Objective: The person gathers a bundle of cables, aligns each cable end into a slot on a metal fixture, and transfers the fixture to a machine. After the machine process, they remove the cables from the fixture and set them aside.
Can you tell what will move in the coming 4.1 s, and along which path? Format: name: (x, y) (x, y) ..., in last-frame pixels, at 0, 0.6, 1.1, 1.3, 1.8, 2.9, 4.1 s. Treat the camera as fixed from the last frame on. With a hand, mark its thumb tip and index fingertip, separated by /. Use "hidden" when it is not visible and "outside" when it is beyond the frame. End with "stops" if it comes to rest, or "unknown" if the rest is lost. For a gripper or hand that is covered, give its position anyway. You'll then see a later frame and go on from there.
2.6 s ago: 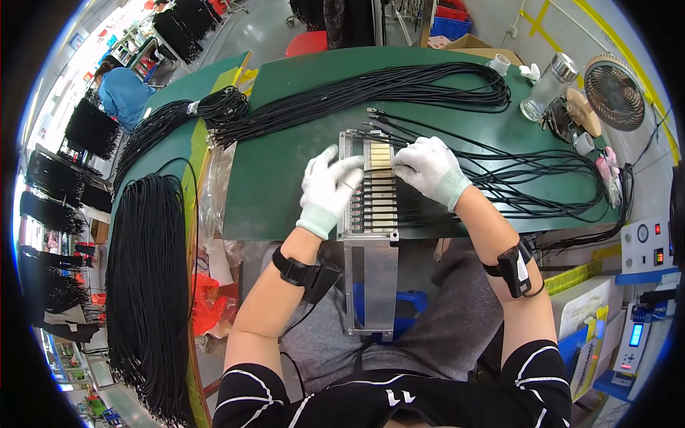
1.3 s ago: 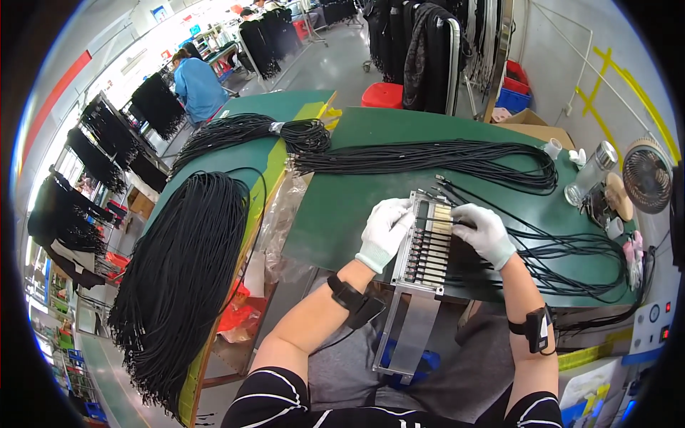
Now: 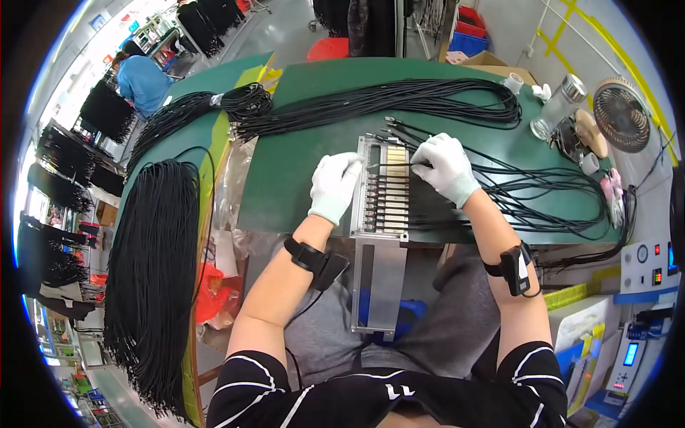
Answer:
left hand: (356, 166)/(357, 161) (384, 182)/(383, 166) (391, 183)/(388, 170) (368, 159)/(363, 154) (378, 166)/(374, 165) (357, 159)/(357, 155) (383, 171)/(377, 169)
right hand: (417, 167)/(420, 163) (413, 170)/(415, 166) (423, 156)/(428, 151) (425, 154)/(429, 149) (400, 170)/(405, 161) (414, 160)/(416, 159) (393, 172)/(395, 165)

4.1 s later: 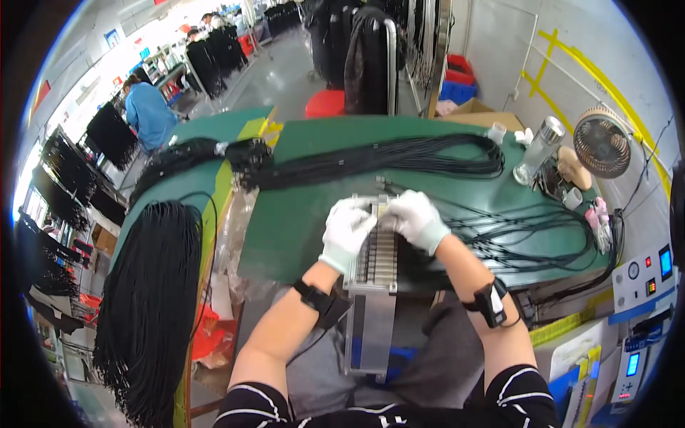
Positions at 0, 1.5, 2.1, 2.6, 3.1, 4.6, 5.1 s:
left hand: (374, 222)/(369, 220) (352, 209)/(352, 204) (386, 227)/(381, 208) (369, 206)/(366, 198) (370, 211)/(368, 209) (383, 223)/(381, 207) (365, 203)/(361, 198)
right hand: (383, 223)/(385, 217) (406, 211)/(407, 209) (406, 199)/(409, 196) (404, 200)/(406, 196) (389, 216)/(390, 207) (404, 200)/(408, 196) (405, 198)/(407, 194)

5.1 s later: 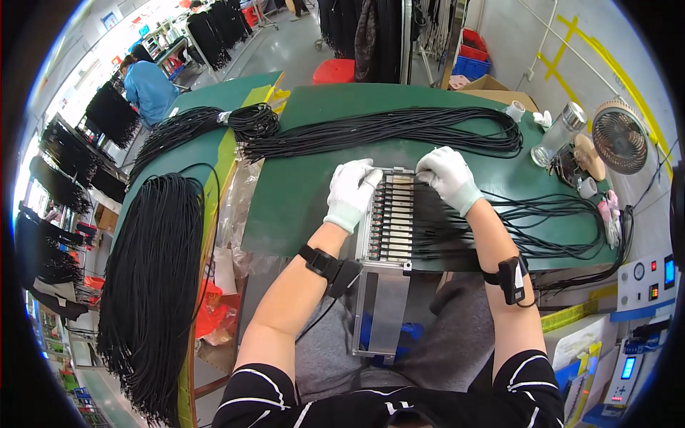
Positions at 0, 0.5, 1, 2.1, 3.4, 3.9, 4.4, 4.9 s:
left hand: (379, 177)/(375, 172) (383, 183)/(381, 177) (362, 167)/(359, 164) (363, 175)/(365, 170) (364, 177)/(367, 168) (382, 186)/(383, 172) (390, 190)/(389, 171) (368, 176)/(369, 159)
right hand: (422, 174)/(424, 170) (397, 192)/(398, 180) (414, 181)/(413, 175) (423, 175)/(423, 173) (420, 177)/(416, 174) (410, 190)/(410, 182) (415, 218)/(400, 202) (400, 313)/(382, 301)

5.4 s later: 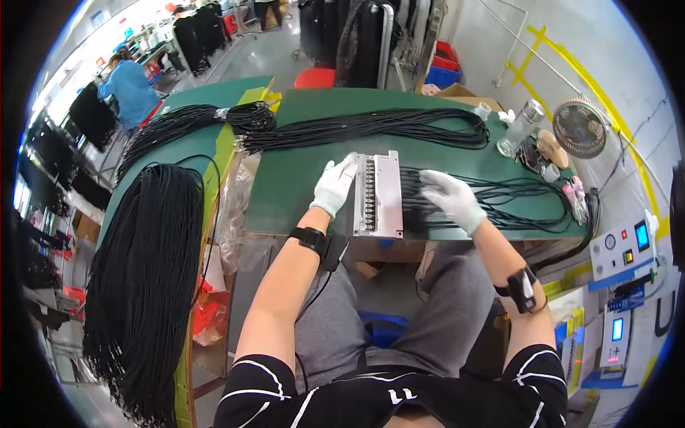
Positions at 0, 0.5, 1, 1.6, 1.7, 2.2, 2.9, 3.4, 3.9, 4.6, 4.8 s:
metal fixture with hinged lid: (379, 195) (365, 187) (365, 187) (365, 187) (365, 187) (382, 171) hidden (566, 356) stops
bundle of black cables: (492, 201) (492, 201) (492, 201) (492, 201) (492, 201) (518, 200) (550, 397) (523, 376) (512, 374) (529, 372) (529, 372)
metal fixture with hinged lid: hidden (573, 364) (560, 358) (430, 237) (403, 227) (389, 221) (368, 178) (365, 178) (353, 175) (350, 171) (360, 176)
bundle of black cables: hidden (508, 377) (508, 377) (447, 288) (443, 286) (407, 269) (423, 264) (419, 263) stops
left hand: (354, 168)/(354, 158) (335, 157)/(340, 151) (329, 154)/(333, 144) (409, 260)/(418, 240) (383, 245)/(388, 229) (363, 232)/(367, 219) (342, 176)/(345, 166) (335, 174)/(339, 172) (320, 171)/(328, 168) (314, 172)/(324, 164) (333, 180)/(339, 166)
right hand: (423, 194)/(420, 175) (566, 337)/(571, 335) (573, 373)/(571, 381) (461, 199)/(464, 201) (416, 170)/(422, 157) (363, 151)/(373, 148) unknown

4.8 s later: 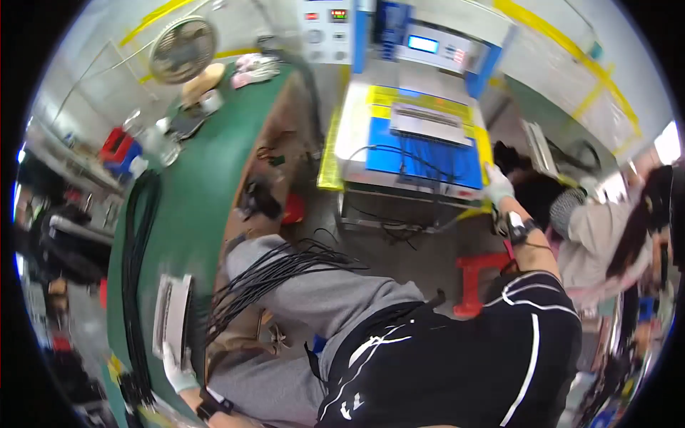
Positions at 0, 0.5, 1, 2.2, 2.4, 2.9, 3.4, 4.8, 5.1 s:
metal fixture with hinged lid: (172, 317) (180, 314) (183, 307) (184, 327) (185, 327) (186, 326) (187, 326) (177, 355) (177, 355)
bundle of black cables: (268, 278) (250, 280) (248, 274) (239, 290) (232, 304) (229, 301) (228, 304) (220, 339) (223, 349)
left hand: (172, 345)/(162, 334) (191, 342)/(177, 344) (197, 338)/(186, 349) (201, 349)/(166, 343) (204, 350)/(170, 340) (204, 351)/(171, 342) (204, 352)/(171, 343) (190, 378)/(177, 331) (155, 371)/(159, 343)
right hand: (484, 183)/(487, 166) (264, 143)/(259, 144) (188, 265)/(197, 258) (231, 317)/(224, 315) (215, 336)/(215, 337) (216, 326)/(223, 334) (221, 330)/(229, 338) (224, 360)/(236, 360) (235, 364)/(246, 365)

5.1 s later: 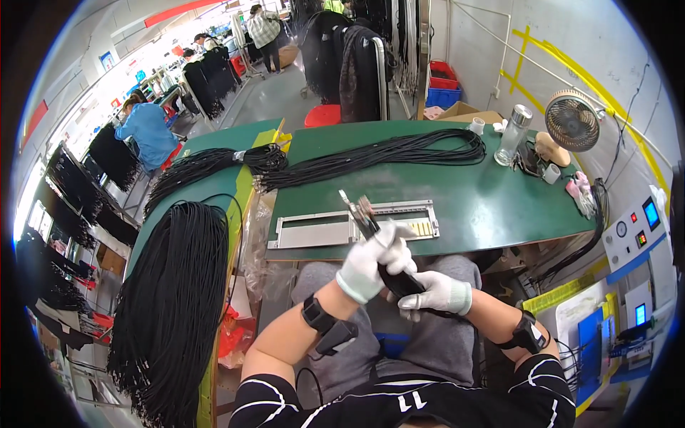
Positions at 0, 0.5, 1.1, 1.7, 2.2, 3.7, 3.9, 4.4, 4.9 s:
bundle of black cables: (398, 278) (357, 219) (367, 180) (374, 179) hidden hidden hidden hidden hidden
left hand: (381, 221)/(412, 223) (215, 182)/(228, 176) (281, 175)/(298, 178) (291, 185)/(293, 203) (305, 227)/(299, 222) (313, 232)/(307, 227) (311, 253)/(302, 245) (174, 227)/(167, 233) (163, 218)/(168, 221)
right hand: (401, 298)/(394, 305) (480, 222)/(477, 213) (420, 191)/(419, 167) unknown

